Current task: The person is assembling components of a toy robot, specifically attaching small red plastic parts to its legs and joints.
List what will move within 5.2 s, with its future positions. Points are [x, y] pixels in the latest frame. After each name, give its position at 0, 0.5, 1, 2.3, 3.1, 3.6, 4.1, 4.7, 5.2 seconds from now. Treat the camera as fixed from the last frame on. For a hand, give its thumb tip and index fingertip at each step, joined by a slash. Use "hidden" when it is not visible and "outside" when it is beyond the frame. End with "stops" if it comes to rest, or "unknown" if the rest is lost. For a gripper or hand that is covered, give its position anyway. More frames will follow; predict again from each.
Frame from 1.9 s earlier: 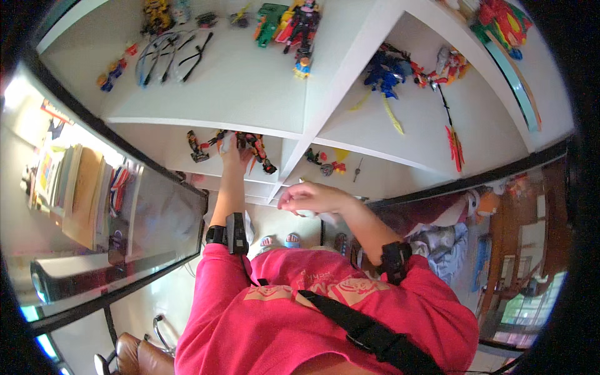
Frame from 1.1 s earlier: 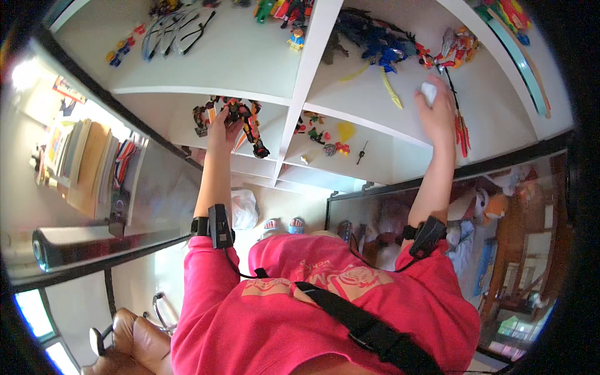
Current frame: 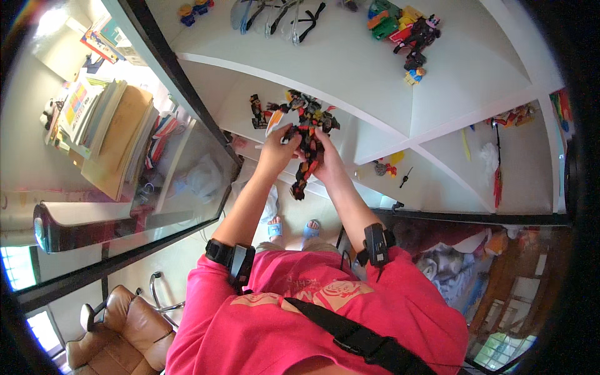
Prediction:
black, red and gold toy robot body: [307, 120] [321, 125] [328, 125] [311, 127] [311, 121] stops
black, red and gold toy robot leg: [257, 112] [257, 104] [252, 100] [278, 109] [283, 174] [298, 198] [302, 199] [306, 207] [309, 214]
small red plastic armor piece: hidden [273, 113] [273, 113] hidden [294, 178] [328, 192] [324, 199] [322, 214] [320, 213]
left hand: [300, 135]/[296, 129] [264, 111]/[246, 108] [258, 103]/[250, 113] [280, 113]/[274, 104] [292, 180]/[293, 178] [296, 201]/[303, 191] [304, 204]/[304, 187] [295, 198]/[315, 199] [298, 209]/[315, 208]
right hand: [319, 129]/[305, 129] [333, 114]/[327, 114] [342, 114]/[334, 116] [320, 118]/[318, 119] [302, 178]/[301, 162] [333, 188]/[327, 181] [330, 198]/[326, 188] [327, 212]/[327, 204] [328, 211]/[327, 203]

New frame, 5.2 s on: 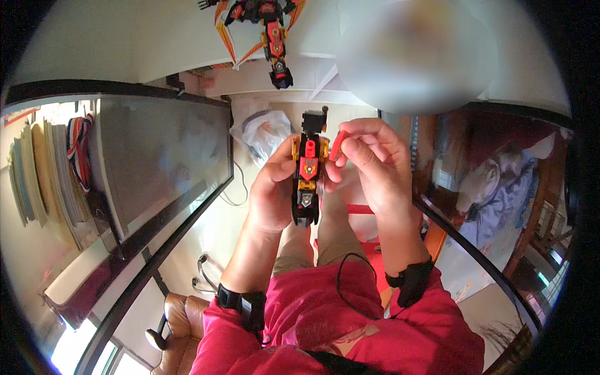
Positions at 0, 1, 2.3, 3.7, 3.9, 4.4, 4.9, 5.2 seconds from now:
black, red and gold toy robot leg: [308, 169] [320, 180] [325, 168] [335, 154] [334, 156] [331, 153] [335, 156] [334, 157]
small red plastic armor piece: [337, 145] [325, 150] [329, 131] [357, 139] [354, 142] [354, 135] stops
left hand: [284, 163]/[323, 143] [323, 164]/[328, 151] [315, 165]/[331, 128] [353, 161]/[332, 123] [357, 164]/[334, 127] [348, 159]/[326, 120] [351, 163]/[331, 125] [351, 162]/[331, 125]
right hand: [349, 146]/[342, 127] [336, 148]/[333, 132] [335, 136]/[334, 118] [367, 130]/[363, 120] [365, 133]/[359, 121] [355, 148]/[357, 118] [362, 147]/[363, 115] [363, 147]/[363, 118]

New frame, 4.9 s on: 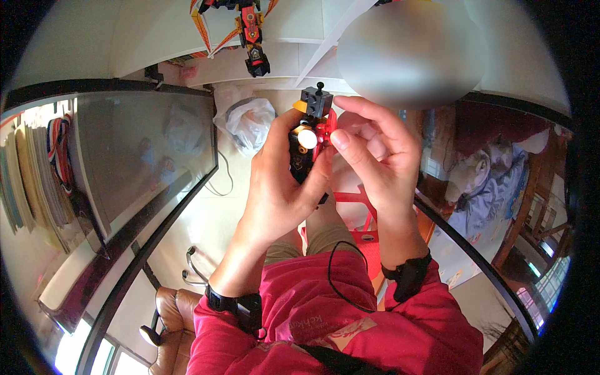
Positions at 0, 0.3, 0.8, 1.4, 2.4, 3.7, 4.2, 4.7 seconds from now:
black, red and gold toy robot leg: [308, 146] [308, 147] [305, 147] [304, 144] [257, 139] [262, 85] [226, 129] [261, 128]
small red plastic armor piece: [332, 123] [332, 124] [326, 126] [325, 125] [319, 112] outside [288, 70] [297, 84]
left hand: [326, 153]/[304, 113] [326, 153]/[304, 114] [324, 152]/[307, 116] [323, 151]/[298, 116] [267, 130]/[257, 111] [264, 74]/[264, 68] [225, 118]/[228, 103] [266, 123]/[267, 105]
right hand: [337, 137]/[339, 102] [338, 137]/[339, 105] [332, 135]/[331, 103] [331, 142]/[331, 110] [324, 97]/[310, 82] [283, 6]/outside [288, 79]/[278, 56] [302, 92]/[290, 63]

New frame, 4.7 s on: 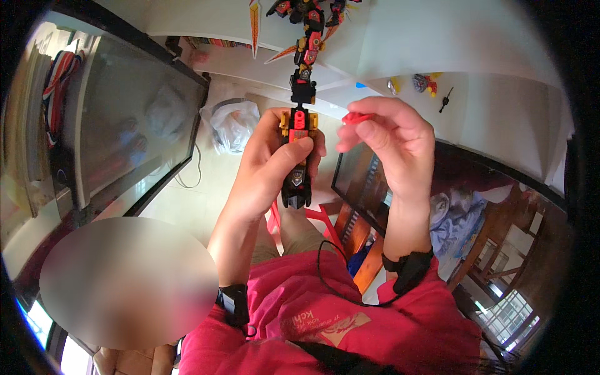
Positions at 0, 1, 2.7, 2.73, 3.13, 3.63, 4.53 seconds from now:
black, red and gold toy robot leg: [298, 141] [331, 143] [306, 143] [307, 143] [317, 135] [328, 146] [334, 136]
small red plastic armor piece: [356, 118] [356, 156] [371, 127] [370, 125] [372, 130] [358, 152] [377, 141]
left hand: [310, 139]/[305, 122] [338, 162]/[333, 113] [309, 125]/[326, 108] [310, 123]/[324, 106] [327, 133]/[318, 100] [343, 158]/[329, 105] [337, 152]/[327, 93]
right hand: [360, 127]/[354, 99] [368, 157]/[370, 141] [381, 136]/[364, 110] [381, 134]/[364, 110] [373, 142]/[373, 120] [364, 152]/[366, 134] [378, 159]/[379, 117]

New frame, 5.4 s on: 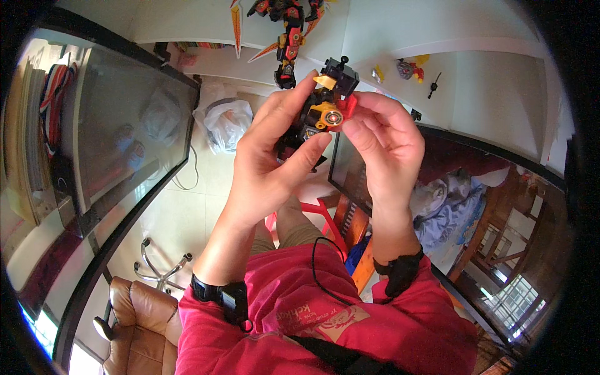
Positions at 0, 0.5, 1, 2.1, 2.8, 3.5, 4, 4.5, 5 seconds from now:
black, red and gold toy robot leg: [322, 116] [316, 116] [322, 118] [305, 122] [280, 134] [281, 132] [278, 151] [280, 136] [278, 135]
small red plastic armor piece: [350, 106] [347, 107] [352, 106] [323, 111] [288, 125] [293, 133] [320, 135] [290, 134] [289, 130]
left hand: [326, 140]/[310, 80] [324, 139]/[308, 83] [326, 145]/[311, 86] [310, 134]/[301, 98] [261, 98]/[300, 109] [241, 92]/[299, 96] [237, 94]/[299, 117] [247, 98]/[292, 107] [243, 102]/[293, 105]
right hand: [348, 125]/[357, 96] [353, 122]/[350, 94] [349, 123]/[359, 96] [326, 123]/[335, 106] [297, 139]/[303, 122] [301, 144]/[309, 117] [322, 151]/[319, 117] [300, 150]/[304, 126] [299, 141]/[303, 121]

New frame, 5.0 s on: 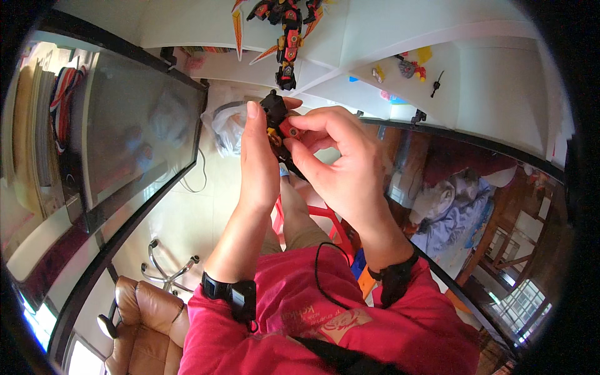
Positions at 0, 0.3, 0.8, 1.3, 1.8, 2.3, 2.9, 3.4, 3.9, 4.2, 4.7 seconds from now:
black, red and gold toy robot leg: [280, 134] [284, 135] [283, 134] [286, 133] [301, 131] [308, 133] [308, 151] [314, 150] [312, 145] [309, 146] [315, 139]
small red plastic armor piece: [290, 128] [292, 127] [291, 130] [292, 135] [316, 119] [324, 121] [336, 131] [345, 124] [340, 121] [338, 121] [330, 114]
left hand: [246, 102]/[295, 105] [253, 104]/[295, 105] [256, 101]/[298, 101] [252, 99]/[304, 95] [276, 111]/[289, 78] [291, 115]/[297, 80] [267, 120]/[318, 83] [276, 116]/[321, 87] [276, 111]/[315, 82] [272, 108]/[317, 82] [285, 110]/[315, 87]
right hand: [300, 139]/[303, 120] [305, 139]/[306, 120] [296, 142]/[304, 123] [293, 147]/[306, 131] [320, 130]/[318, 112] [328, 133]/[328, 114] [354, 144]/[336, 125] [368, 132]/[342, 117] [361, 126]/[338, 110] [358, 127]/[336, 109] [342, 125]/[339, 104]

